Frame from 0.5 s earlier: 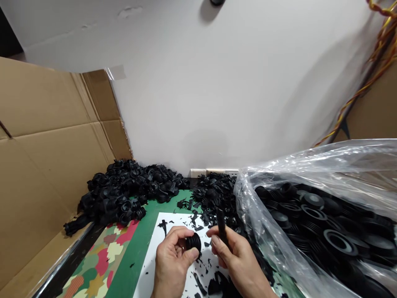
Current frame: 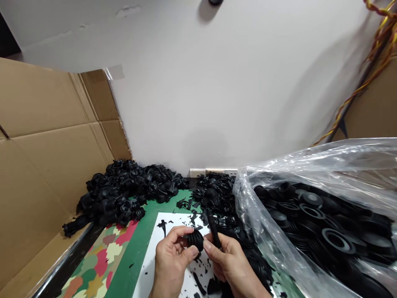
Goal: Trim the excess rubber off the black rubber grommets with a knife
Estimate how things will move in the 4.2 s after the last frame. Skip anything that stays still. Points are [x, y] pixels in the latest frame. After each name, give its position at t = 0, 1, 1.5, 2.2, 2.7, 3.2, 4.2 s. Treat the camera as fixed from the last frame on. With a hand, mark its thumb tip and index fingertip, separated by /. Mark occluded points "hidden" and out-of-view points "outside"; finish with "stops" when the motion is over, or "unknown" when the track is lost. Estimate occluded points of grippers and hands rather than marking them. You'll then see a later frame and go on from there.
black-handled trimming knife: [215, 232] [216, 232] [216, 232] [217, 231] [215, 226] [235, 228] [235, 245]
left hand: [197, 247]/[192, 231] [199, 248]/[197, 227] [199, 245]/[196, 232] [198, 241]/[195, 234] [192, 242]/[194, 239] [192, 244]/[195, 242] [193, 248]/[198, 247]
right hand: [201, 238]/[205, 250] [203, 237]/[206, 248] [203, 237]/[208, 249] [202, 235]/[207, 248] [205, 232]/[203, 236] [214, 233]/[211, 231] [206, 246]/[206, 248]

